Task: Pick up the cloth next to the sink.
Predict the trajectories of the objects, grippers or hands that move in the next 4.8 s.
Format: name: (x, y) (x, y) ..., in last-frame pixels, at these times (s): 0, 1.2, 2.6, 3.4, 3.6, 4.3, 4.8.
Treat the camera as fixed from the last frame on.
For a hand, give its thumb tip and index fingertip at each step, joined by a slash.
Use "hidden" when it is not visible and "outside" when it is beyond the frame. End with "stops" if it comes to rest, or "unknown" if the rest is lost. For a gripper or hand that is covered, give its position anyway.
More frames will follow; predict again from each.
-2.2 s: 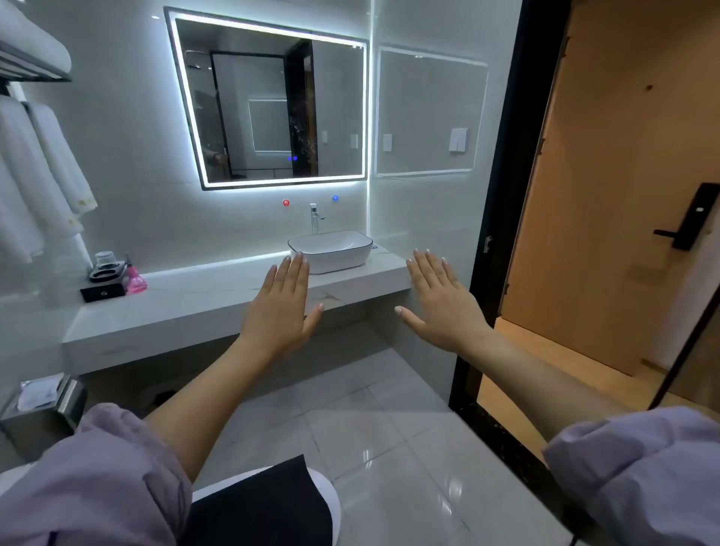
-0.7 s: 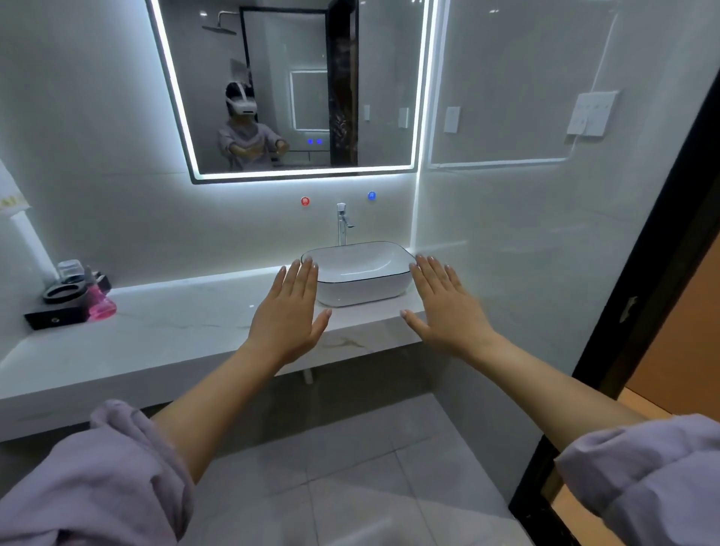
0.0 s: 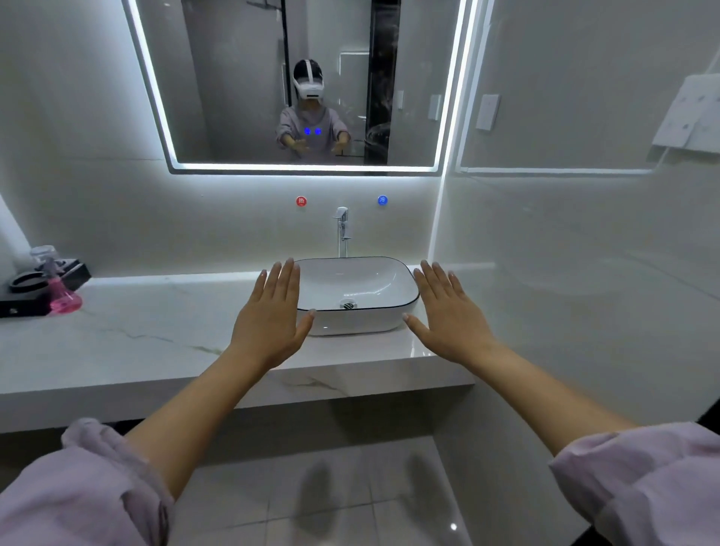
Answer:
left hand: (316, 307)/(294, 260) (327, 221)/(311, 209) (372, 208)/(360, 192) (403, 237)/(393, 231) (405, 247)/(398, 235) (412, 278)/(409, 277) (411, 284)/(408, 280)
right hand: (404, 309)/(419, 263) (373, 217)/(382, 197) (403, 210)/(412, 193) (420, 243)/(430, 233) (422, 258)/(431, 249) (423, 284)/(431, 279) (423, 286)/(428, 288)

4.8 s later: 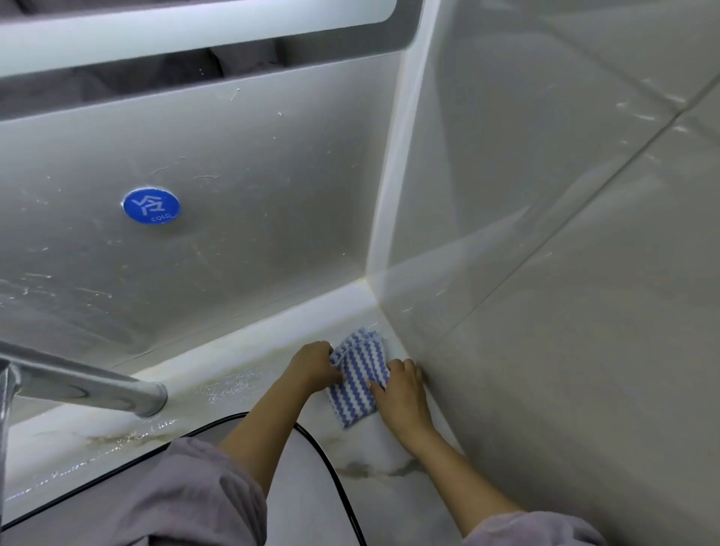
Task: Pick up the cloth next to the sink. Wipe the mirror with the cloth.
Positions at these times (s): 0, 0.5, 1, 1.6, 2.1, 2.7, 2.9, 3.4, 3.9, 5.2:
blue and white zigzag cloth: (359, 376) (352, 341) (304, 358) outside hidden hidden hidden hidden hidden hidden
left hand: (341, 372)/(331, 363) (338, 327)/(330, 319) (282, 333)/(277, 320) outside/(56, 537) unknown
right hand: (370, 377)/(383, 371) (360, 346)/(362, 335) (318, 335)/(309, 326) (132, 542)/(143, 479) outside unknown

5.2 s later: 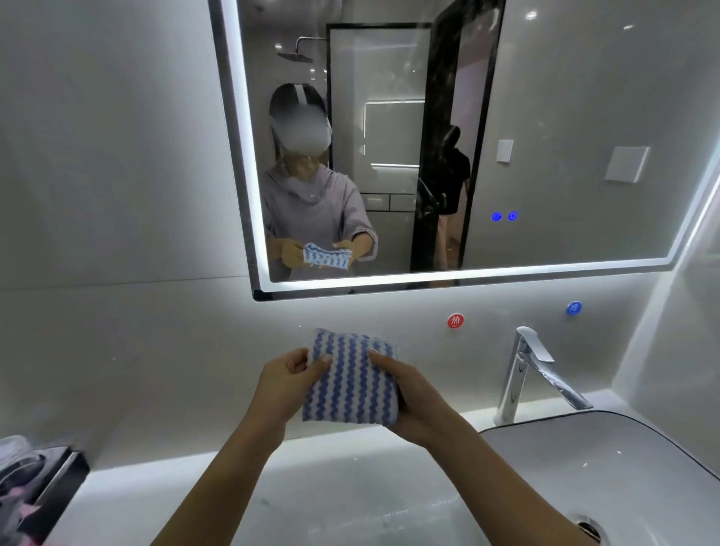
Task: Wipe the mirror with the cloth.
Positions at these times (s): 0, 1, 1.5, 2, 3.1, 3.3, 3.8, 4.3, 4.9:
blue and white zigzag cloth: (351, 378) (428, 233) (403, 185) (382, 191) (365, 249) (362, 270) (354, 254) (318, 149) (326, 185)
left hand: (328, 356)/(329, 354) (282, 247)/(257, 212) (299, 227)/(266, 187) stops
right hand: (364, 355)/(345, 359) (431, 223)/(424, 220) (395, 186)/(400, 179) (361, 209)/(369, 180) (342, 268)/(344, 235) (342, 286)/(341, 256) (336, 267)/(333, 237) (291, 162)/(291, 123) (299, 199)/(298, 164)

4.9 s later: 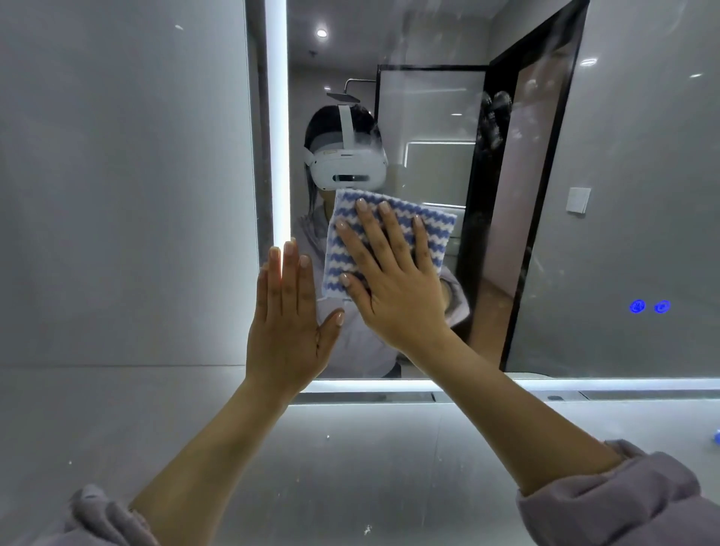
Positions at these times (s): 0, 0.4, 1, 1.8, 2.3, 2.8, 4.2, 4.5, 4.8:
blue and white zigzag cloth: (388, 250) (357, 213) (315, 176) (548, 207) (459, 242) (437, 276) (428, 331) (454, 333) (569, 350)
right hand: (346, 267)/(350, 218) (315, 230)/(313, 177) (278, 201)/(273, 146) (500, 218)/(519, 166) (408, 255)/(424, 205) (401, 289)/(403, 243) (391, 346)/(396, 305) (417, 349)/(424, 306) (532, 359)/(556, 320)

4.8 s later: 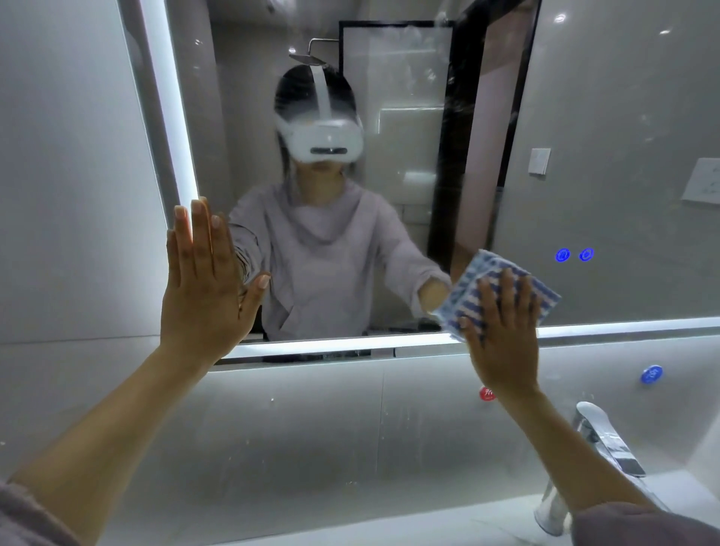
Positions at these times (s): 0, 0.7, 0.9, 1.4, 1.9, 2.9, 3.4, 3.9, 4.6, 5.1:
blue and white zigzag cloth: (497, 301) (449, 303) (374, 308) (396, 249) (528, 183) (436, 134) (512, 131) (512, 133) (414, 66) (248, 30)
left hand: (268, 266)/(215, 208) (265, 265)/(212, 211) (265, 266)/(212, 211) (262, 266)/(211, 212) (264, 267)/(212, 211) (266, 268)/(215, 208) (268, 205)/(216, 128) (287, 210)/(216, 125) (292, 213)/(217, 130) (293, 203)/(226, 128)
right hand: (465, 312)/(486, 272) (412, 314)/(434, 272) (338, 325)/(338, 283) (361, 268)/(357, 223) (503, 179)/(533, 138) (386, 155)/(399, 96) (467, 140)/(496, 94) (470, 145)/(499, 93) (345, 95)/(384, 15) (187, 72)/outside

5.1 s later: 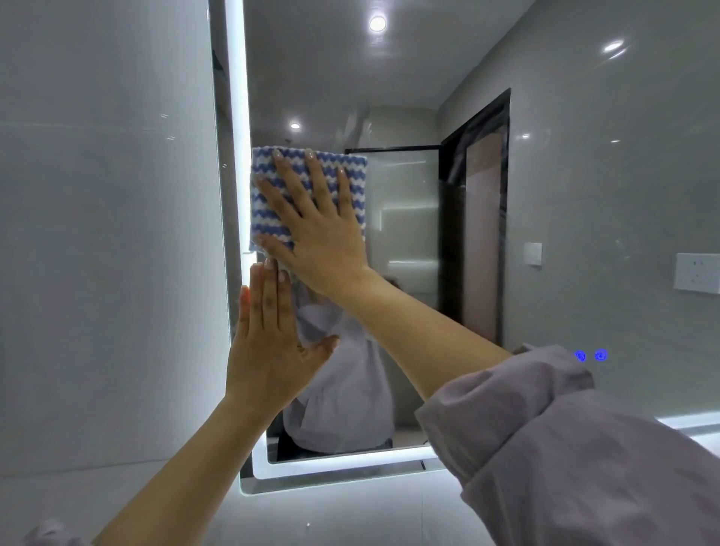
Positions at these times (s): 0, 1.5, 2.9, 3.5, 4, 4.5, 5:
blue and white zigzag cloth: (308, 204) (564, 228) (318, 185) (545, 185) (528, 180) (353, 148) (316, 158)
right hand: (262, 235)/(269, 176) (526, 237)/(556, 197) (276, 223)/(283, 163) (500, 202)/(529, 156) (481, 194)/(507, 152) (303, 179)/(316, 118) (279, 196)/(275, 138)

